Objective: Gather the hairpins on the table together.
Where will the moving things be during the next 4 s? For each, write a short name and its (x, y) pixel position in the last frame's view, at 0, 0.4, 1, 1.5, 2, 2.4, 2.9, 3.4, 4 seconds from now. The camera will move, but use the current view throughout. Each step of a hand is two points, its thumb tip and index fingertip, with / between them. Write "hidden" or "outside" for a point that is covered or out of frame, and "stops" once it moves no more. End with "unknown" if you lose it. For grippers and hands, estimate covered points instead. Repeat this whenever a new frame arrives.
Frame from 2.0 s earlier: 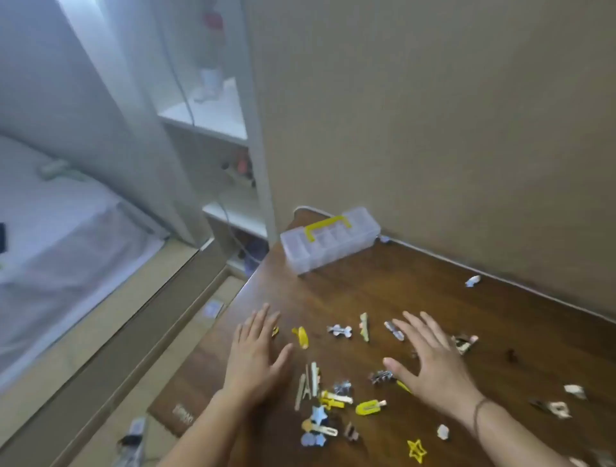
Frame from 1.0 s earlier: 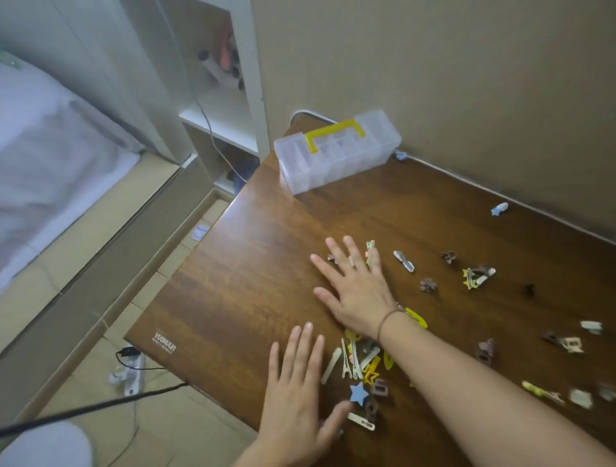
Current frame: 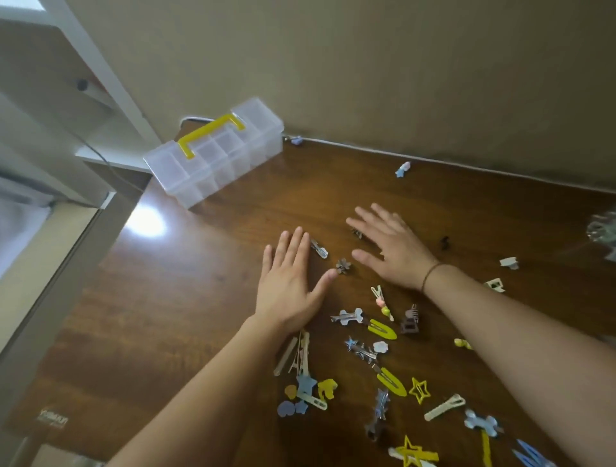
pale green straight hair clip: (405, 264) (414, 282) (418, 307) stops
blue double snap clip: (532, 454) (532, 454) (532, 454) (532, 454) (532, 454) (532, 454) (532, 454) (532, 454) outside
left hand: (332, 268)/(308, 230) (368, 343)/(352, 279) (325, 198)/(310, 174) (330, 165)/(312, 143) (391, 307)/(399, 272) (423, 277)/(423, 250) (461, 334)/(460, 291) outside (522, 374)/(533, 342)
right hand: (353, 250)/(348, 217) (377, 340)/(355, 293) (338, 219)/(331, 191) (392, 182)/(393, 163) (414, 304)/(404, 269) (495, 265)/(491, 236) (523, 363)/(519, 313) outside (583, 429)/(585, 376)

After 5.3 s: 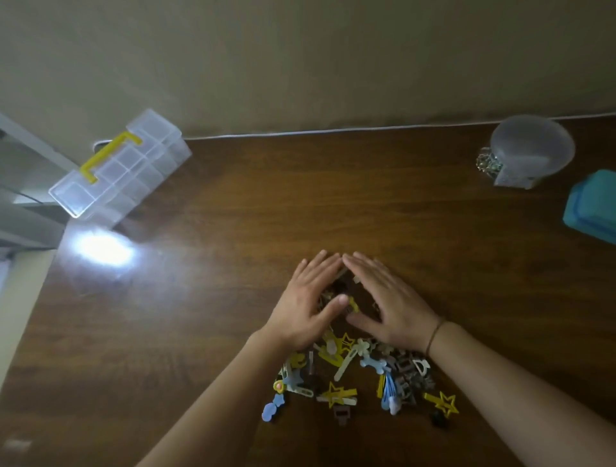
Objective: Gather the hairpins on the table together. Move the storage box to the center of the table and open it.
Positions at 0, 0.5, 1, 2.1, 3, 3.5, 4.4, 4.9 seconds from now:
clear storage box with yellow handle: (121, 168) (121, 168) (121, 168) (121, 168) (122, 166) (256, 182) (347, 215) (347, 216)
blue heart and flower hair clip: (272, 408) (272, 408) (282, 419) (274, 415) hidden hidden hidden hidden
blue bone hair clip: (373, 363) (369, 375) (353, 380) (347, 388) hidden hidden hidden hidden
blue double snap clip: (390, 393) (390, 393) (367, 396) (363, 401) hidden hidden hidden hidden
left hand: (346, 290)/(341, 253) (259, 389)/(256, 345) (309, 334)/(311, 295) (323, 333)/(311, 285) (98, 200)/(76, 194) (226, 230)/(198, 188) (303, 249)/(281, 202) (304, 248)/(281, 200)
right hand: (343, 311)/(345, 255) (428, 384)/(436, 335) (373, 337)/(381, 295) (338, 337)/(327, 283) (166, 163)/(172, 119) (307, 202)/(316, 151) (304, 251)/(285, 190) (311, 256)/(290, 194)

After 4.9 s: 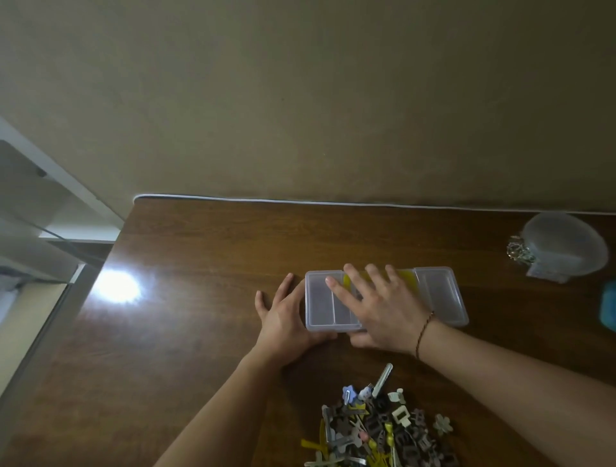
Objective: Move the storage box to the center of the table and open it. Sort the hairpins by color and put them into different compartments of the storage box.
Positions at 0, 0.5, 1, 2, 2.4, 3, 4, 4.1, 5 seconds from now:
clear storage box with yellow handle: (385, 299) (380, 298) (381, 298) (382, 298) (384, 298) (380, 295) (383, 359) (386, 363) (378, 416)
pale green straight hair clip: (382, 380) (382, 380) (382, 380) (382, 380) (382, 380) (382, 380) (382, 380) (382, 380) (375, 419)
left hand: (341, 330)/(318, 275) (337, 331)/(316, 275) (338, 330)/(317, 276) (339, 328)/(317, 276) (336, 325)/(316, 276) (335, 331)/(316, 275) (338, 401)/(300, 313) (340, 399)/(306, 312) (331, 428)/(311, 352)
right hand: (347, 339)/(329, 273) (428, 328)/(392, 271) (414, 325)/(397, 269) (347, 335)/(331, 278) (350, 320)/(330, 279) (391, 242)/(396, 209) (422, 400)/(413, 385) (393, 428)/(379, 422) (368, 435)/(356, 407)

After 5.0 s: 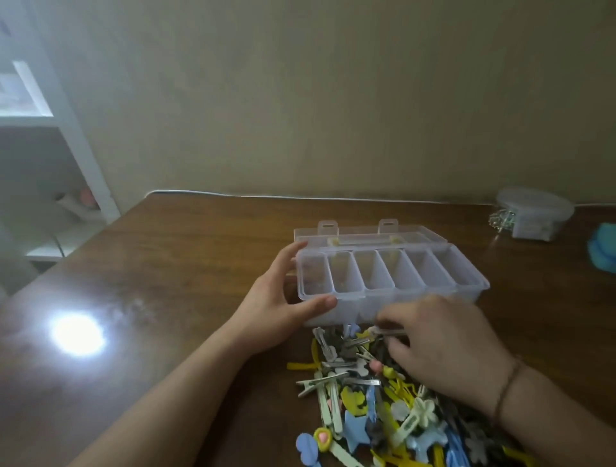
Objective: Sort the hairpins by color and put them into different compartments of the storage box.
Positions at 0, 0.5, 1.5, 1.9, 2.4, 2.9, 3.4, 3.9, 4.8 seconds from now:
clear storage box with yellow handle: (388, 275) (387, 271) (378, 270) (380, 269) (378, 269) (378, 269) (376, 267) (382, 271) (381, 271)
yellow oval snap clip: (316, 352) (316, 352) (316, 352) (316, 352) (316, 352) (316, 352) (316, 352) (318, 322) (323, 271)
pale green straight hair clip: (387, 331) (365, 317) (312, 283) (312, 283) (312, 283) (312, 283) hidden hidden hidden
white and silver hair clip: (324, 345) (324, 345) (324, 345) (324, 345) (329, 341) (317, 306) (307, 277) hidden hidden
left hand: (337, 304)/(314, 240) (334, 299)/(324, 281) (331, 301)/(303, 232) (331, 295)/(306, 233) (329, 294)/(307, 236) stops
right hand: (380, 321)/(364, 301) (381, 336)/(358, 315) (318, 304)/(314, 299) (320, 345)/(313, 328) (311, 352)/(306, 312) (322, 344)/(319, 342) (309, 264)/(301, 263) (294, 375)/(306, 361) (324, 269)/(320, 267)

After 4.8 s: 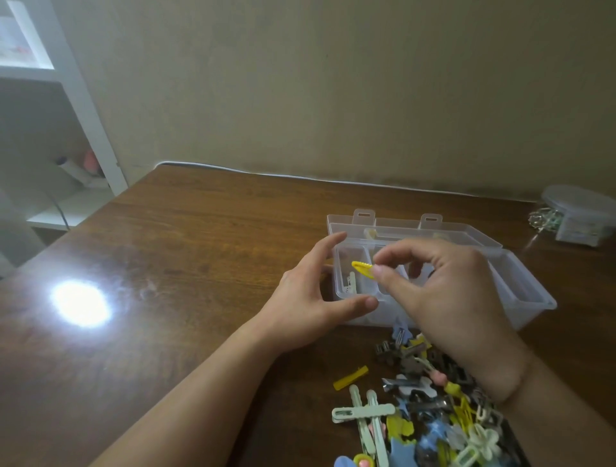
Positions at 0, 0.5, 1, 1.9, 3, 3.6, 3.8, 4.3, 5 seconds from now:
narrow yellow hair clip: (350, 377) (350, 380) (376, 258) hidden hidden hidden hidden hidden hidden
pale green slotted alligator clip: (363, 412) (363, 412) (363, 412) (363, 412) (364, 411) (380, 259) (350, 270) hidden hidden
pale clip with pink and yellow beads: (377, 430) (377, 430) (377, 430) (377, 430) (377, 430) (377, 430) (377, 430) (383, 345) (389, 257)
right hand: (374, 270)/(370, 268) (365, 385)/(347, 375) (385, 276)/(381, 267) (389, 372)/(364, 346) (345, 428)/(326, 378) (387, 268)/(387, 270) (355, 262)/(350, 268) (376, 453)/(348, 438) (401, 262)/(401, 251)

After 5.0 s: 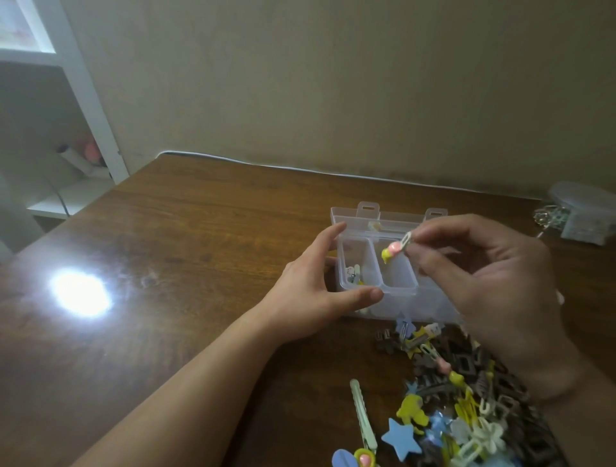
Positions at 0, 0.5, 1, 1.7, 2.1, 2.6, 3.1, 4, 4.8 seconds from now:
long pale green alligator clip: (363, 414) (363, 414) (372, 427) (427, 239) (415, 246) (389, 247) hidden hidden hidden
pale clip with pink and yellow beads: (397, 247) hidden hidden hidden hidden (367, 282) stops
clip with yellow and pink round ornament: (366, 459) (366, 459) (366, 459) (366, 459) (366, 459) (366, 459) (366, 459) (394, 262) (354, 275)
blue star hair clip: (401, 438) (401, 438) (401, 438) (401, 438) (401, 438) (401, 438) (401, 438) (401, 438) (396, 407)
left hand: (384, 294)/(351, 217) (385, 295)/(350, 217) (383, 283)/(350, 216) (381, 290)/(375, 277) (379, 294)/(379, 276) (382, 305)/(349, 216) (374, 309)/(336, 209) (385, 326)/(359, 221) (380, 315)/(352, 219)
right hand: (409, 253)/(409, 242) (391, 319)/(374, 308) (372, 412)/(365, 410) (429, 255)/(418, 234) (423, 262)/(407, 236) (394, 286)/(379, 235) (376, 401)/(350, 369) (397, 265)/(403, 244) (371, 428)/(354, 399)

